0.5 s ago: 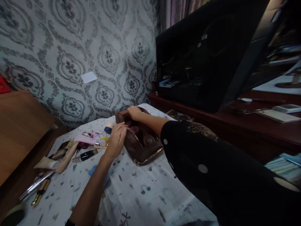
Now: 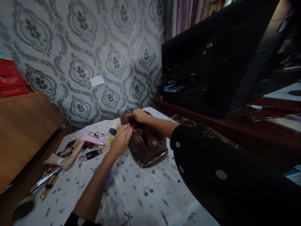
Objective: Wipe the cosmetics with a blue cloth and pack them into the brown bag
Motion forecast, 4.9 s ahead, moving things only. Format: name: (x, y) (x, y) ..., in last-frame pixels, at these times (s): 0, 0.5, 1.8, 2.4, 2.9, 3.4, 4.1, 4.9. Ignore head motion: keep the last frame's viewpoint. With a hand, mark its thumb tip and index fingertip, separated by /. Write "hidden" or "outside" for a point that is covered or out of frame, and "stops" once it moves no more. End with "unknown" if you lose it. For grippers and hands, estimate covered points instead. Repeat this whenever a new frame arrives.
blue cloth: (109, 178) (109, 178) (109, 178) (109, 178) (109, 178) (109, 178) (109, 178) (103, 164)
dark bottle with silver cap: (91, 154) (91, 154) (91, 154) (91, 154) (93, 156) (95, 157) (101, 157) (109, 162)
left hand: (131, 130)/(136, 132) (131, 130)/(136, 132) (135, 127)/(140, 127) unknown
right hand: (132, 120)/(134, 116) (137, 113)/(135, 112) (136, 133)/(136, 131) (123, 130)/(125, 134) (109, 165)/(110, 169) (110, 166)/(112, 171) (109, 160)/(107, 157) (113, 166)/(110, 163)

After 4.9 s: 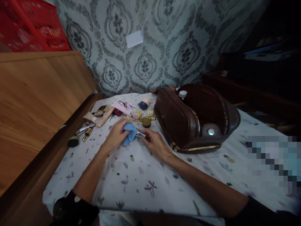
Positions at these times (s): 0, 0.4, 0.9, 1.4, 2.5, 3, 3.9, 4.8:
blue cloth: (129, 133) (124, 132) (132, 134) (132, 137) (134, 137) (140, 134) (130, 139) (126, 134)
dark bottle with silver cap: (138, 134) (134, 132) (138, 133) (141, 134) (140, 134) (145, 130) (138, 139) (136, 136)
left hand: (129, 131)/(134, 128) (122, 130)/(128, 126) (135, 139)/(136, 128) (137, 137)/(134, 136) (137, 137)/(140, 130) (147, 146)/(140, 127) (133, 131)/(134, 128) (131, 127)/(131, 128)
right hand: (142, 138)/(139, 134) (143, 139)/(139, 134) (142, 128)/(145, 135) (141, 130)/(146, 134) (140, 134)/(140, 133) (141, 130)/(144, 131) (136, 142)/(134, 142) (135, 137)/(138, 142)

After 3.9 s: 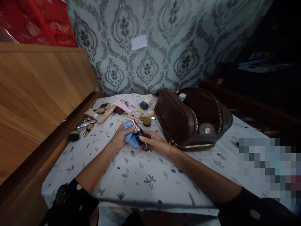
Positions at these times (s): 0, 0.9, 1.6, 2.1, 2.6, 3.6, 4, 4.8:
blue cloth: (131, 136) (128, 130) (129, 131) (129, 129) (131, 132) stops
dark bottle with silver cap: (140, 135) (138, 132) (139, 133) (139, 130) (141, 133) (140, 129) (139, 129) (138, 128)
right hand: (139, 137)/(136, 137) (138, 132)/(139, 138) (142, 130)/(139, 138) (141, 131)/(141, 136) (143, 126)/(142, 138) (138, 136)/(143, 132) (138, 134)/(141, 131) (140, 131)/(139, 132)

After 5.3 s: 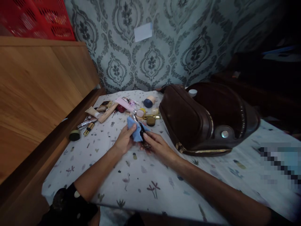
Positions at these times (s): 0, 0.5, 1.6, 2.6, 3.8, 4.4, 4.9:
blue cloth: (135, 129) (135, 129) (133, 129) (134, 132) (139, 124) (186, 101) (186, 104)
dark bottle with silver cap: (142, 131) (142, 137) (140, 134) (143, 137) (147, 131) (215, 92) (202, 93)
left hand: (137, 123)/(141, 122) (133, 121)/(139, 126) (133, 125)/(144, 127) (140, 134)/(141, 125) (140, 123)/(139, 135) (202, 93)/(187, 100) (198, 104)/(183, 112)
right hand: (142, 134)/(140, 139) (137, 144)/(137, 139) (143, 137)/(135, 143) (151, 125)/(151, 129) (158, 136)/(160, 130) (259, 83)/(258, 82) (208, 93)/(206, 87)

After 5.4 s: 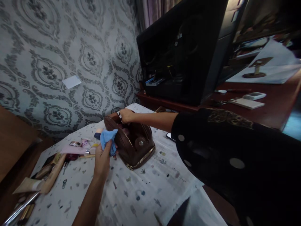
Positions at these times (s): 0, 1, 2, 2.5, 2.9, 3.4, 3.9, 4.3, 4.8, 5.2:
blue cloth: (109, 139) (109, 141) (109, 142) (108, 142) (107, 143) (96, 154) (90, 171) (95, 171) (92, 174) (96, 167)
left hand: (113, 138)/(113, 143) (113, 141)/(114, 145) (112, 142)/(113, 145) (112, 142)/(113, 145) (110, 142)/(111, 146) (99, 154)/(97, 147) (87, 177)/(92, 166) (97, 172)/(97, 165) (94, 171)/(97, 167) (96, 163)/(94, 157)

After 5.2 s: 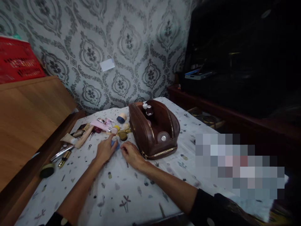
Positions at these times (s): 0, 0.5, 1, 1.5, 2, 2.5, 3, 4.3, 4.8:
blue cloth: (115, 144) (116, 135) (116, 136) (116, 139) (101, 137) (99, 141) (96, 144) (95, 147) (92, 157)
small jar with yellow lid: (115, 129) (116, 129) (116, 129) (114, 131) (110, 135) stops
pink cosmetic tube: (100, 125) (100, 125) (100, 125) (100, 125) (103, 130) (102, 135) stops
red bottle with gold cap: (97, 129) (97, 129) (97, 129) (97, 129) hidden hidden hidden (95, 135) (95, 148)
left hand: (115, 141)/(115, 136) (115, 126)/(113, 127) (117, 129)/(114, 128) (115, 134)/(112, 132) (97, 132)/(98, 126) (96, 132)/(100, 127) (95, 134)/(96, 131) (95, 137)/(98, 133) (90, 145)/(93, 142)

